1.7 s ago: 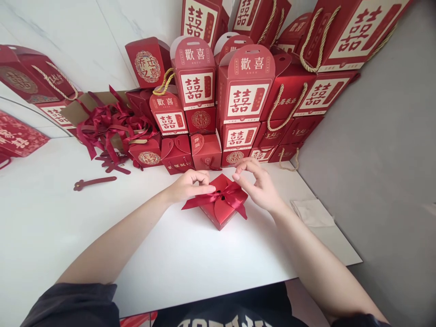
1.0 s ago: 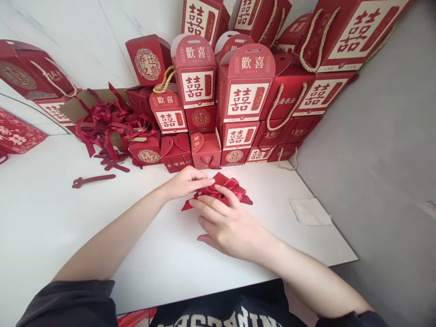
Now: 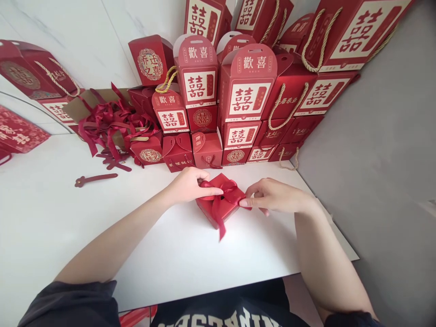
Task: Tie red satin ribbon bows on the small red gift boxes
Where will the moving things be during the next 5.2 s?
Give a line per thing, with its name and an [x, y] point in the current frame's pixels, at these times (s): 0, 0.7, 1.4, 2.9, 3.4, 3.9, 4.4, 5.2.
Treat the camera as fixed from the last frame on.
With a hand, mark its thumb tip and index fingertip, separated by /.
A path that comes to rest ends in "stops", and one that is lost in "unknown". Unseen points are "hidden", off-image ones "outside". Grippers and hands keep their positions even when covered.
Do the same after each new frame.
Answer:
red satin ribbon bow: [222, 194] [221, 198] [220, 199] [220, 183] [219, 183] [221, 189] [219, 192] [227, 196]
left hand: [223, 193]/[197, 186] [225, 203]/[199, 190] [219, 212]/[197, 192] [213, 181]/[197, 191] [212, 180]/[191, 184] [209, 194]/[203, 182] [211, 216]/[227, 171] [220, 204]/[213, 190]
right hand: [243, 202]/[254, 210] [242, 190]/[244, 197] [230, 192]/[242, 199] [237, 188]/[245, 196] [241, 189]/[255, 197] [254, 208]/[255, 208] [247, 190]/[255, 195] [236, 180]/[235, 182]

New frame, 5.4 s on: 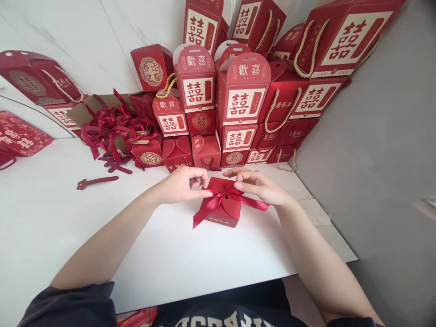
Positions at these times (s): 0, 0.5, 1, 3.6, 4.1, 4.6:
small red gift box with petal flaps: [223, 203] [226, 197] [222, 193] outside stops
red satin ribbon bow: [223, 194] [227, 187] [225, 179] outside stops
dark red handle strap: [97, 182] [97, 182] [97, 182] [97, 182] [97, 169] [98, 159]
left hand: [213, 194]/[204, 188] [210, 200]/[204, 207] [197, 201]/[189, 204] unknown
right hand: [234, 184]/[240, 192] [234, 183]/[236, 191] [235, 178]/[240, 189] [234, 172]/[235, 176] [231, 175]/[232, 181] [232, 175]/[232, 181]

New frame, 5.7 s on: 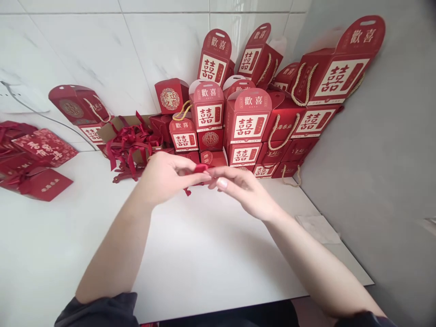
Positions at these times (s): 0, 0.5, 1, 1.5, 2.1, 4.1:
red satin ribbon: [200, 170] [229, 178] [217, 191] [238, 189] [266, 203] [243, 221]
red double-happiness gift box: [248, 119] [248, 119] [248, 119] [248, 119] [248, 119] [220, 214]
right hand: [213, 183]/[206, 181] [253, 137]/[253, 146] [276, 125]/[272, 129] [260, 131]/[261, 139] [280, 122]/[282, 131] [226, 207]/[222, 215]

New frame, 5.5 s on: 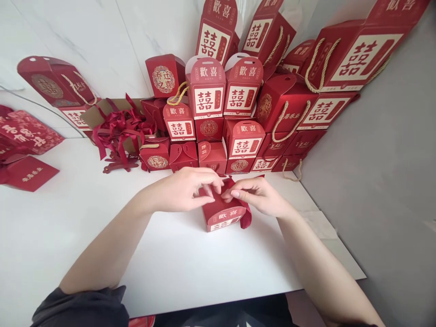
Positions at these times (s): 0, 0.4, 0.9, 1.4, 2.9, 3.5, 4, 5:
red satin ribbon: [247, 214] [252, 202] [248, 198] [248, 203] [261, 217] [261, 215] [257, 220] [230, 205]
red double-happiness gift box: [223, 212] [223, 208] [213, 204] [215, 209] [213, 207] [213, 208] [213, 208] [208, 204]
left hand: [214, 201]/[222, 197] [224, 208]/[230, 173] [214, 184]/[210, 161] [226, 190]/[231, 190] [219, 200]/[227, 194] [218, 198]/[225, 193] [220, 197]/[229, 193] [202, 194]/[198, 184]
right hand: [233, 194]/[226, 199] [252, 171]/[247, 153] [250, 179]/[244, 154] [242, 187]/[231, 180] [246, 202]/[251, 219] [248, 201]/[250, 218] [243, 204]/[244, 220] [214, 170]/[214, 169]

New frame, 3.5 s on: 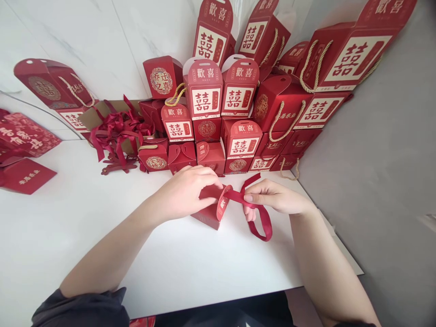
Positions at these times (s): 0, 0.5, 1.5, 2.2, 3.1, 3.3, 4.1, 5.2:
red satin ribbon: [259, 213] [255, 218] [228, 204] [226, 212] [225, 212] [225, 211] [226, 214] [227, 214]
red double-happiness gift box: [211, 207] [212, 207] [206, 204] [202, 204] stops
left hand: [216, 198]/[223, 193] [218, 196]/[227, 193] [200, 194]/[197, 184] [193, 187]/[184, 192] unknown
right hand: [246, 199]/[248, 216] [241, 203]/[242, 219] [212, 169]/[212, 169] [210, 186]/[201, 192] [205, 185]/[197, 192] [205, 185]/[197, 192] [199, 186]/[203, 188] [205, 180]/[196, 182]

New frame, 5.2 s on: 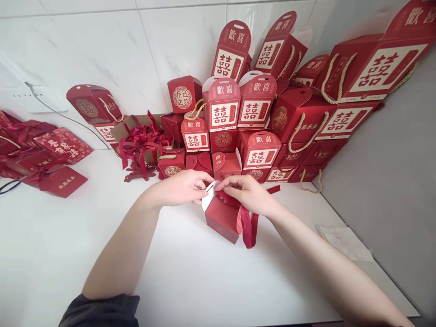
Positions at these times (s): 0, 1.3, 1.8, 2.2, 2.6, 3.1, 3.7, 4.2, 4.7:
red satin ribbon: [249, 226] [248, 227] [248, 205] [253, 211] [255, 214] [244, 206] [247, 197] [252, 191] [224, 181]
red double-happiness gift box: [223, 215] [223, 218] [228, 213] [229, 214] [230, 213] [237, 218] [229, 219] stops
left hand: [216, 197]/[222, 189] [213, 190]/[212, 196] [195, 174]/[194, 171] [226, 194]/[224, 183] [221, 200]/[209, 205] [207, 207]/[197, 211] [188, 190]/[181, 198] [169, 169]/[185, 158] [222, 152]/[216, 155]
right hand: [224, 189]/[216, 191] [220, 191]/[214, 196] [262, 193]/[260, 202] [252, 219]/[261, 221] [250, 210]/[253, 221] [260, 203]/[266, 213] [311, 169]/[320, 181] [294, 129]/[297, 124] [228, 163]/[231, 174]

